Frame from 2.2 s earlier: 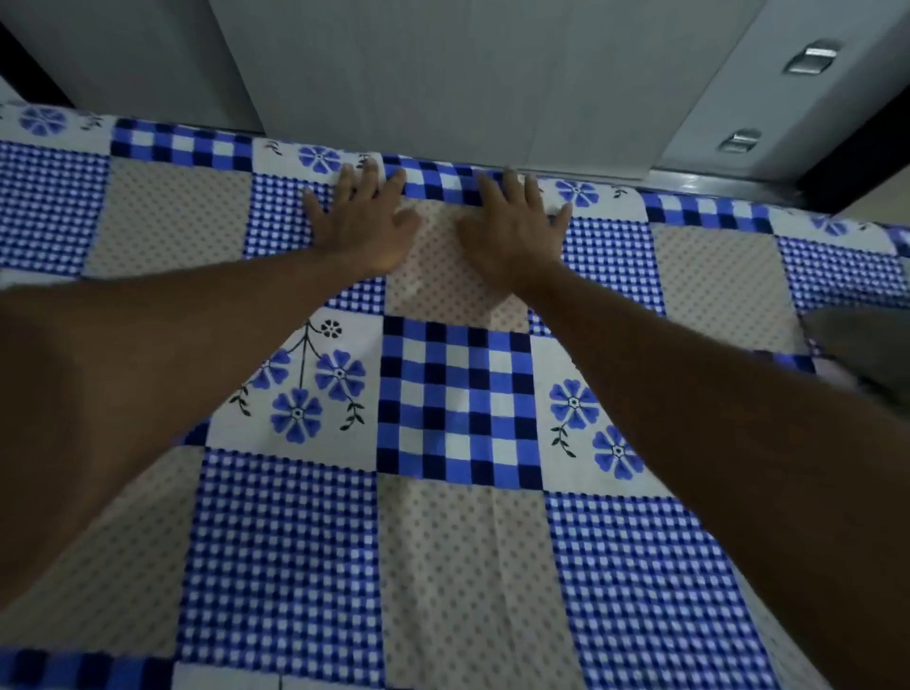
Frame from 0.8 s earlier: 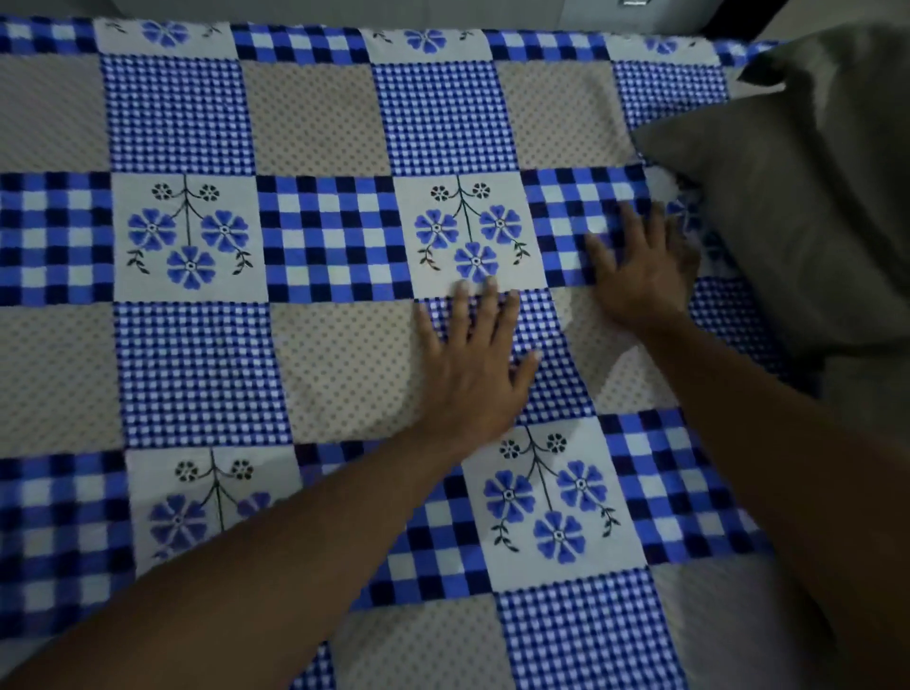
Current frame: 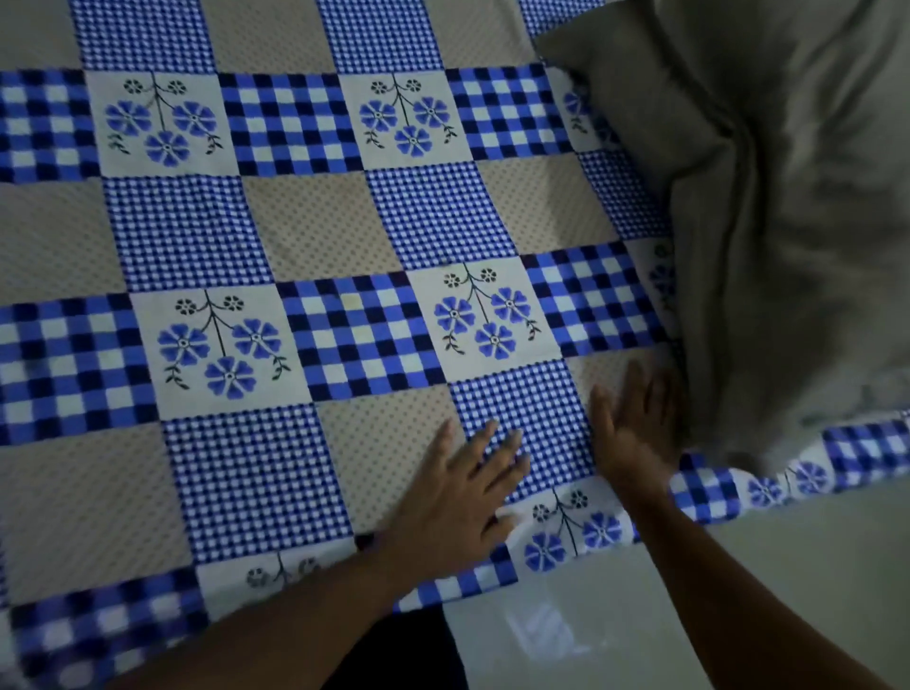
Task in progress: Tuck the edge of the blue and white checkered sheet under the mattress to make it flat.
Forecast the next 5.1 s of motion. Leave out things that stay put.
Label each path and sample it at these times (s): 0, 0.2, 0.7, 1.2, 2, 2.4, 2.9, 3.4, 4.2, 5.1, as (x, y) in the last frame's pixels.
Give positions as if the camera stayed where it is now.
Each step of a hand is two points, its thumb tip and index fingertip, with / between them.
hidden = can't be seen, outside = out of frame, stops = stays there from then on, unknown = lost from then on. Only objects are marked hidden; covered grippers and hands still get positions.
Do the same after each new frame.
olive-brown pillow: (818, 213) (818, 213) (818, 213) (818, 213) (818, 213) (818, 213) (818, 213) outside (635, 36) (278, 275)
olive-brown pillow: (647, 121) (647, 121) (647, 121) (647, 121) (647, 121) (647, 121) (647, 121) (577, 116) hidden hidden
left hand: (516, 514)/(521, 454) (509, 528)/(516, 475) (546, 536)/(550, 475) (615, 463)/(599, 425) (769, 518)/(785, 462) outside outside/(852, 34) (833, 110)/(717, 150) outside (102, 117)/(42, 88)
right hand: (602, 394)/(635, 376) (573, 386)/(600, 364) (581, 457)/(596, 413) (633, 481)/(629, 440) (835, 481)/(850, 447) outside outside outside outside (473, 199)/(473, 190)

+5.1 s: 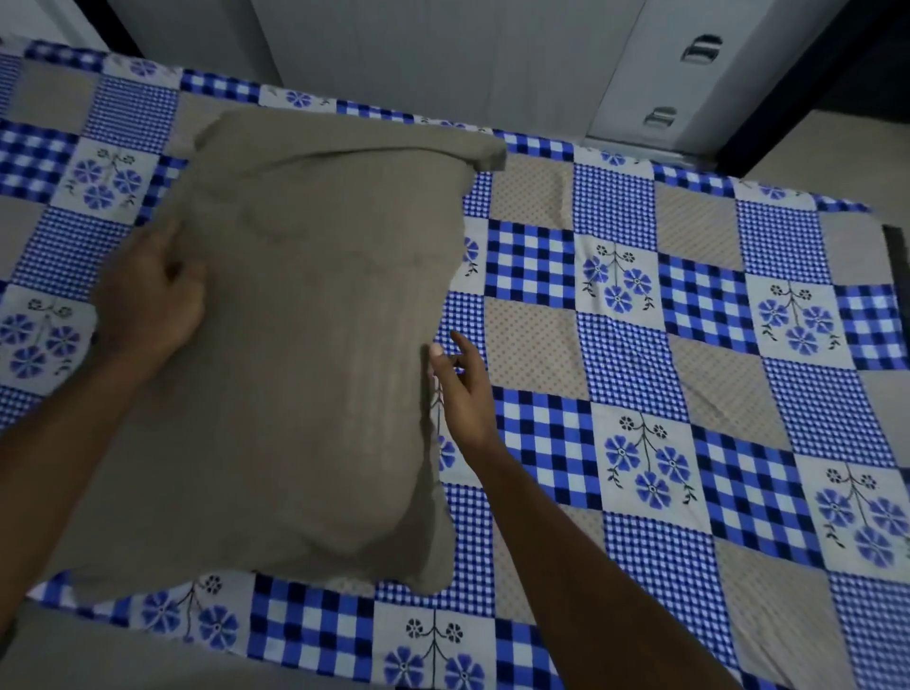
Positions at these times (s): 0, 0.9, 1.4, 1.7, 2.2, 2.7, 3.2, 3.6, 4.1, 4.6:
olive-brown pillow: (291, 349) hidden hidden hidden hidden hidden hidden hidden hidden (517, 281)
left hand: (197, 254)/(181, 224) (693, 418)/(671, 371) (825, 478)/(811, 436) (876, 522)/(860, 469) (748, 529)/(737, 485) outside (779, 657)/(781, 602) outside (708, 518)/(686, 482) (605, 356)/(592, 325)
right hand: (428, 347)/(451, 331) (789, 438)/(819, 421) (841, 455)/(856, 436) outside (774, 541)/(780, 509) outside/(897, 679) outside/(835, 666) outside/(897, 663) outside (639, 397)/(631, 366)

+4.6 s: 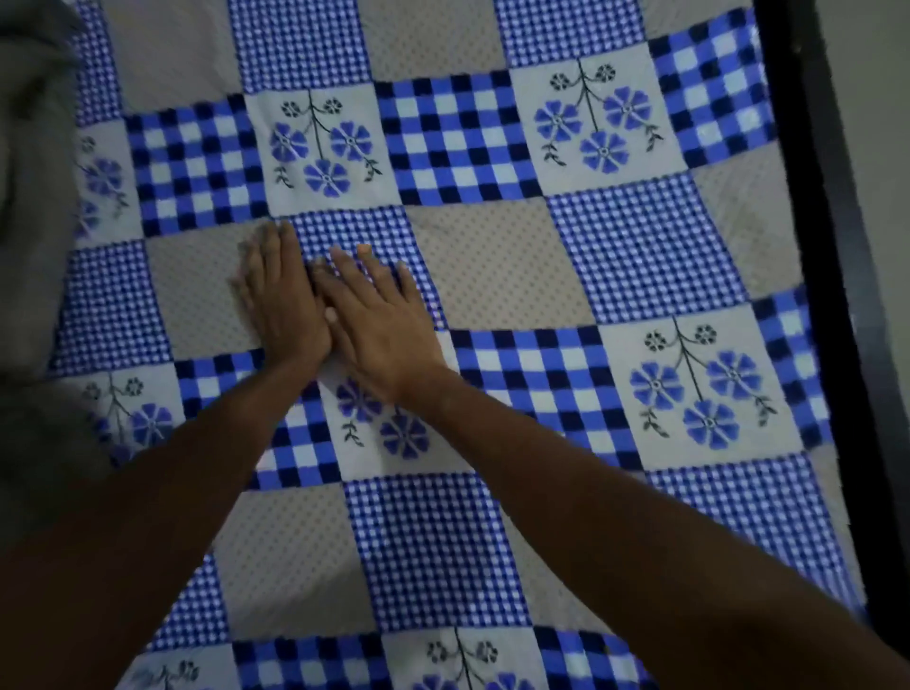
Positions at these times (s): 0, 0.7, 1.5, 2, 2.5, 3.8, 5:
left hand: (311, 263)/(280, 224) (436, 91)/(397, 43) (335, 34)/(276, 2) outside outside outside outside
right hand: (333, 312)/(326, 269) (523, 42)/outside (426, 38)/outside outside outside outside outside

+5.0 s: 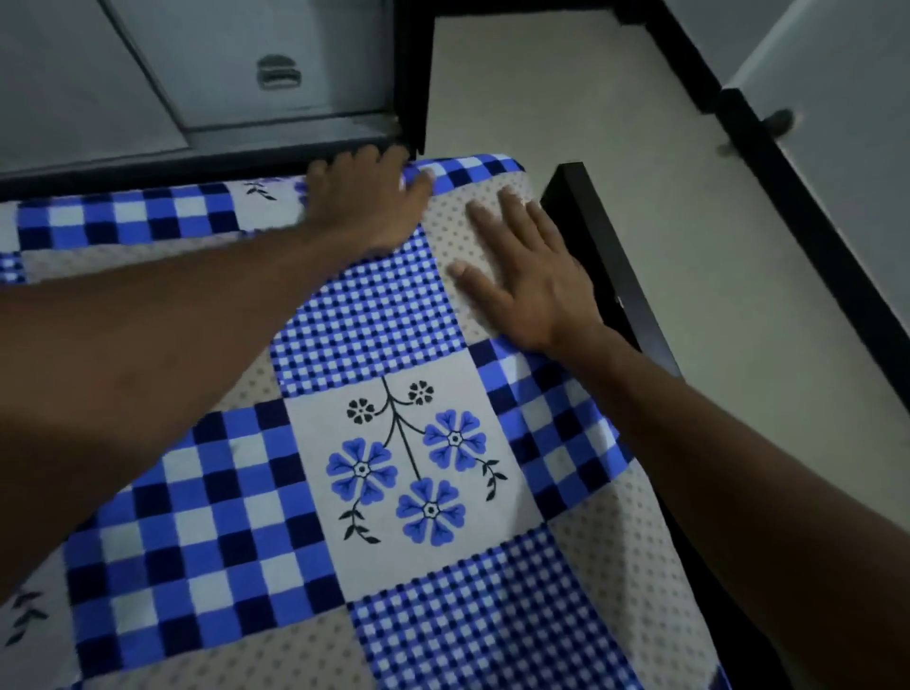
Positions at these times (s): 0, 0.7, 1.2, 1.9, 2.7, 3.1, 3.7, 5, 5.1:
left hand: (424, 179)/(397, 169) (617, 462)/(586, 376) outside outside unknown
right hand: (459, 264)/(476, 204) (623, 386)/(611, 348) (557, 658)/(555, 560) outside unknown

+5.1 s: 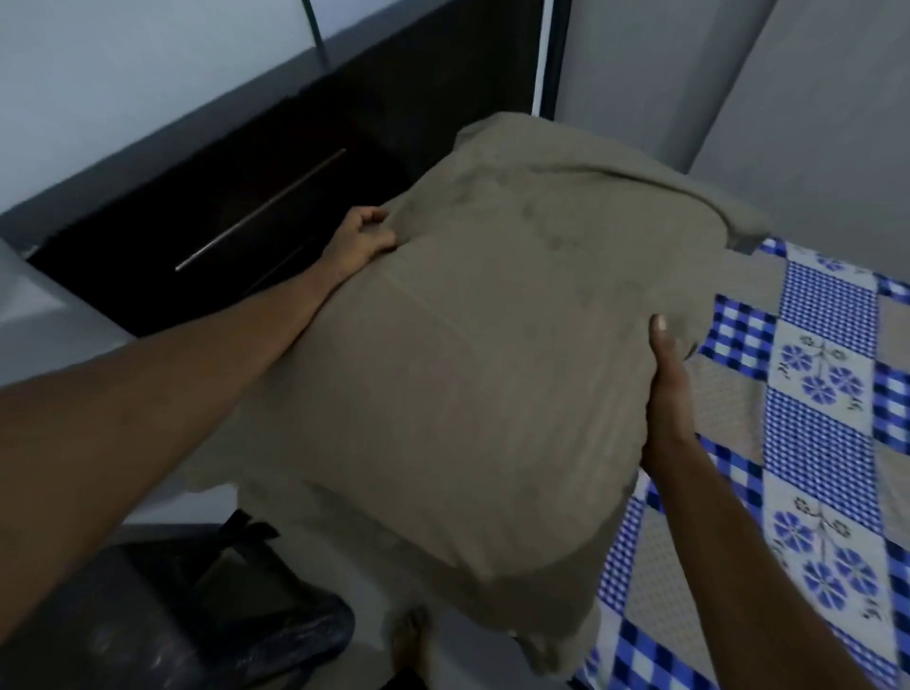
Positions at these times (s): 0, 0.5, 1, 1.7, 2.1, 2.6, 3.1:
olive-brown pillow: (483, 363) (422, 345) (416, 352) (479, 242) (512, 234) (507, 236) (509, 225)
olive-brown pillow: (391, 555) (358, 479) (342, 478) (418, 315) stops
left hand: (397, 239)/(384, 219) (339, 257)/(353, 251) (388, 235)/(373, 252) (479, 103)/(464, 112) (493, 159)/(472, 146) (486, 165)/(455, 167) (471, 211)/(461, 184)
right hand: (650, 324)/(608, 320) (515, 309)/(493, 313) (516, 301)/(547, 316) (615, 169)/(634, 187) (573, 182)/(602, 200) (572, 193)/(605, 211) (564, 238)/(588, 248)

